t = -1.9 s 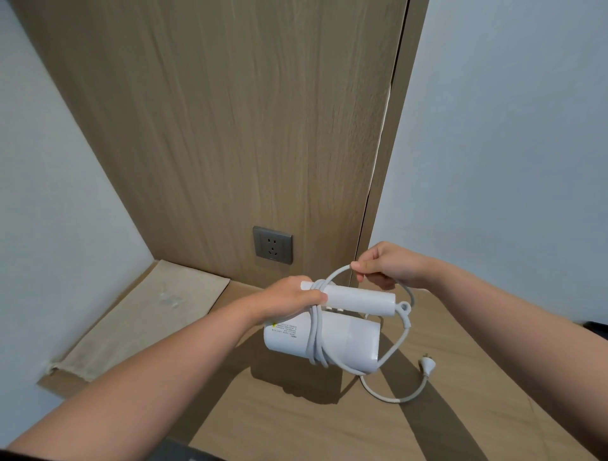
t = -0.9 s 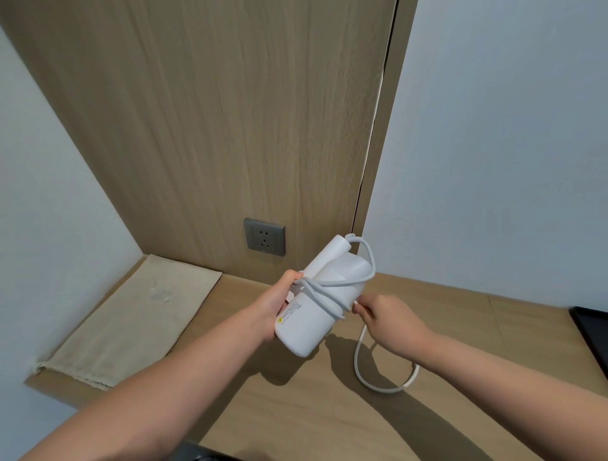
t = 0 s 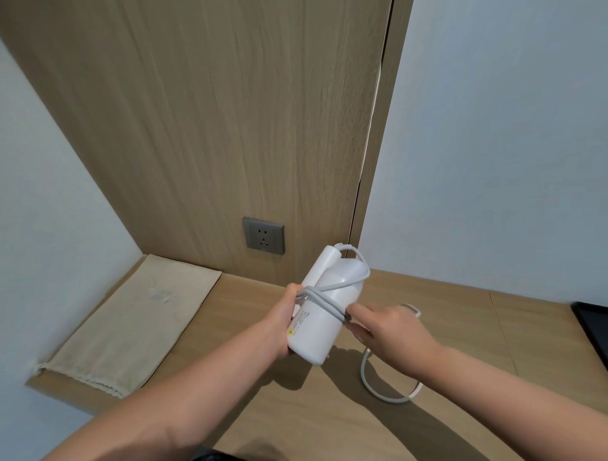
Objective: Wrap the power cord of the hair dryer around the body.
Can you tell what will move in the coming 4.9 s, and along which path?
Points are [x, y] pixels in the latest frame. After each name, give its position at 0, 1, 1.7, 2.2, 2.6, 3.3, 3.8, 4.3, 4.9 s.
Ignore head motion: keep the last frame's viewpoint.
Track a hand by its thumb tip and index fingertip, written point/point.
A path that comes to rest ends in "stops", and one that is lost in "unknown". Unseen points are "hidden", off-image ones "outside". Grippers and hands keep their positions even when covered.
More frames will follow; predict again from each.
white hair dryer with power cord: [325, 304] [315, 309] [317, 295] [326, 323] [330, 327] [327, 329] [323, 313] [305, 295] [309, 298]
left hand: [312, 291]/[322, 310] [299, 281]/[298, 299] [316, 276]/[287, 265] [325, 287]/[311, 298] [330, 288]/[317, 299] [332, 302]/[318, 289] [320, 287]/[314, 284] [294, 278]/[303, 288] [297, 279]/[300, 297]
right hand: [353, 323]/[362, 326] [355, 329]/[362, 328] [346, 302]/[361, 304] [340, 262]/[344, 267] [338, 272]/[357, 289] [335, 269]/[367, 282] [360, 277]/[357, 289] [355, 295]/[357, 317] [343, 308]/[349, 321]

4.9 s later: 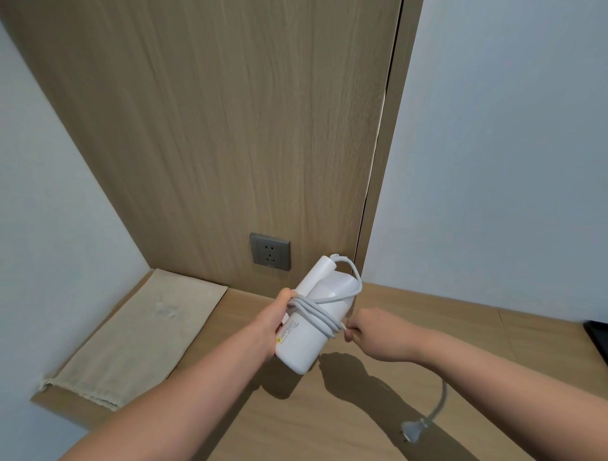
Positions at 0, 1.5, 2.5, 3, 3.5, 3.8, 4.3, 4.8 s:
white hair dryer with power cord: [315, 316] [319, 340] [323, 334] [315, 334] [313, 324] [313, 319] [318, 314] [323, 328]
left hand: [303, 296]/[306, 314] [311, 307]/[305, 316] [314, 302]/[316, 318] [307, 303]/[309, 321] [308, 294]/[310, 310] [299, 302]/[307, 320] [301, 297]/[311, 318] [310, 304]/[318, 322]
right hand: [350, 326]/[356, 340] [338, 272]/[341, 274] [341, 295]/[342, 292] [339, 339]/[324, 294] [320, 319]/[312, 291] [343, 300]/[351, 271] [359, 317]/[356, 319] [353, 315]/[354, 316]

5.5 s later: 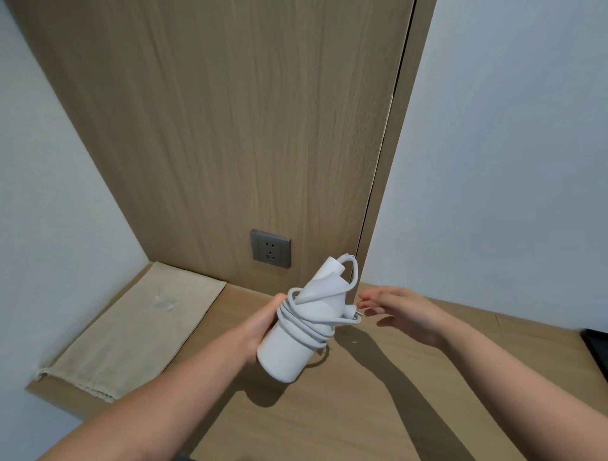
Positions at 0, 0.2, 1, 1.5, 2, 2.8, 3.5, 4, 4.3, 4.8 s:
white hair dryer with power cord: [306, 320] [309, 317] [313, 321] [316, 325] [318, 322] [324, 317] [335, 317] [345, 331] [349, 333] [337, 322]
left hand: [299, 298]/[311, 324] [301, 295]/[315, 322] [307, 304]/[314, 323] [311, 308]/[313, 324] [310, 307]/[318, 327] [305, 297]/[318, 312] [324, 290]/[326, 313] [354, 357]/[352, 283] [352, 380]/[343, 298] [339, 351]/[337, 293]
right hand: [368, 297]/[358, 301] [348, 311]/[343, 318] [362, 303]/[372, 313] [363, 294]/[358, 297] [355, 298]/[357, 298] [360, 304]/[351, 310] [347, 297]/[344, 297] [348, 312]/[350, 310] [351, 309]/[358, 311] [341, 305]/[345, 308]

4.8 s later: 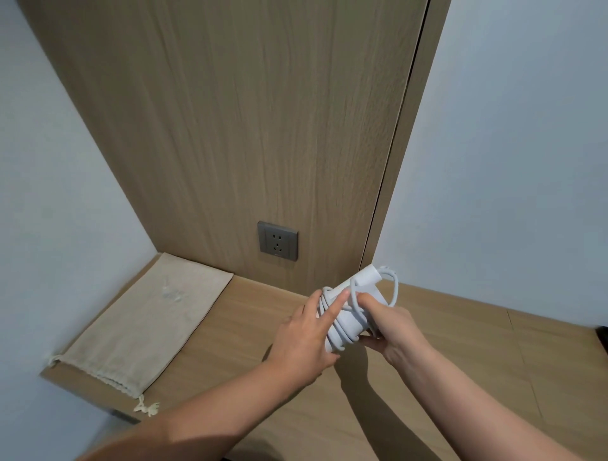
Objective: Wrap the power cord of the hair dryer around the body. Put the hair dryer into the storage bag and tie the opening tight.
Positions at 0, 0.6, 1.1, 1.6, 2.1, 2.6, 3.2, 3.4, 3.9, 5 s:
white hair dryer with power cord: [345, 316] [348, 312] [334, 310] [328, 322] [328, 318] [336, 327] [339, 315] [336, 317] [334, 320] [237, 306]
left hand: [347, 344]/[345, 286] [348, 342]/[347, 279] [346, 341]/[323, 279] [326, 333]/[319, 297] [334, 331]/[320, 283] [332, 345]/[343, 284] [312, 353]/[337, 300] [301, 350]/[336, 303] [306, 345]/[341, 312] [148, 399]/[173, 334]
right hand: [349, 298]/[353, 302] [351, 296]/[357, 303] [361, 310]/[352, 321] [371, 303]/[367, 314] [349, 315]/[354, 330] [358, 301]/[360, 297] [361, 286]/[352, 298] [358, 290]/[351, 309] [348, 311]/[347, 327] [257, 302]/[261, 306]

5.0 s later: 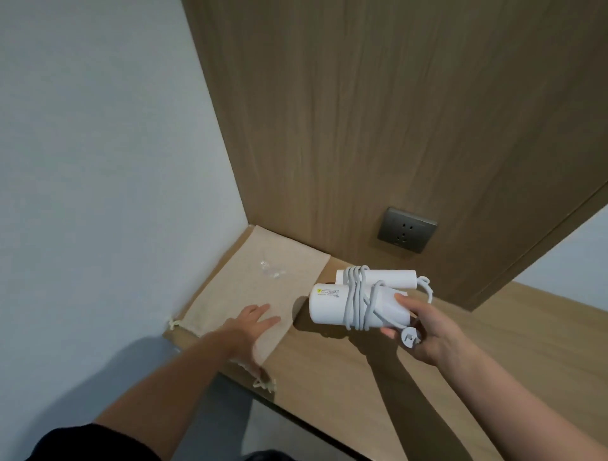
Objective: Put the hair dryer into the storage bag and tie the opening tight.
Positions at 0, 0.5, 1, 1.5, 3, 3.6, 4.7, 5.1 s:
white hair dryer with power cord: [363, 299] [430, 314] [533, 346] [507, 340] [480, 378] [469, 362] [466, 345] [452, 344]
beige drawstring storage bag: [257, 290] [322, 332] [366, 338] [334, 310] [373, 347] [379, 344] [389, 329] [389, 327]
left hand: [264, 375]/[277, 312] [363, 318]/[370, 304] [458, 353]/[427, 340] [377, 354]/[375, 345] [430, 311]/[421, 328] [436, 338]/[433, 353] [432, 355]/[434, 363] [436, 361]/[436, 368]
right hand: [390, 299]/[388, 302] [463, 317]/[461, 323] [575, 355]/[570, 357] [544, 348]/[540, 349] [517, 386]/[505, 356] [500, 367]/[488, 358] [465, 373]/[438, 345] [435, 380]/[456, 387]

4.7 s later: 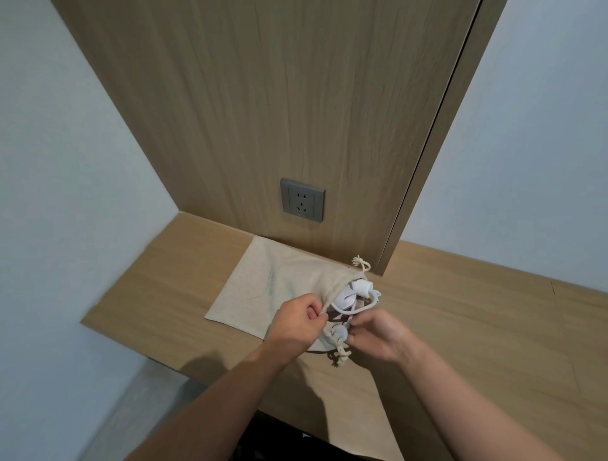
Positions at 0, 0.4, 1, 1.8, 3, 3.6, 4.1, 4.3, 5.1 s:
white hair dryer with power cord: [349, 300] [348, 303] [340, 314] [330, 321] [322, 284] hidden hidden hidden hidden
beige drawstring storage bag: [280, 292] [283, 291] [280, 288] [277, 288] [333, 267] [350, 272] [354, 282] [353, 290] [349, 288]
left hand: [323, 314]/[319, 320] [326, 319]/[321, 324] [335, 304]/[337, 290] [308, 315]/[310, 276] [303, 232]/[303, 238] [283, 194]/[293, 191] [267, 208]/[274, 202] [384, 228]/[382, 197] [351, 233]/[340, 211]
right hand: [345, 325]/[326, 303] [334, 338]/[346, 341] [346, 317]/[343, 317] [341, 301]/[342, 300] [389, 262]/[389, 286] [421, 188]/[437, 221] [470, 137]/[474, 168] [445, 131]/[445, 165] [397, 211]/[393, 234]

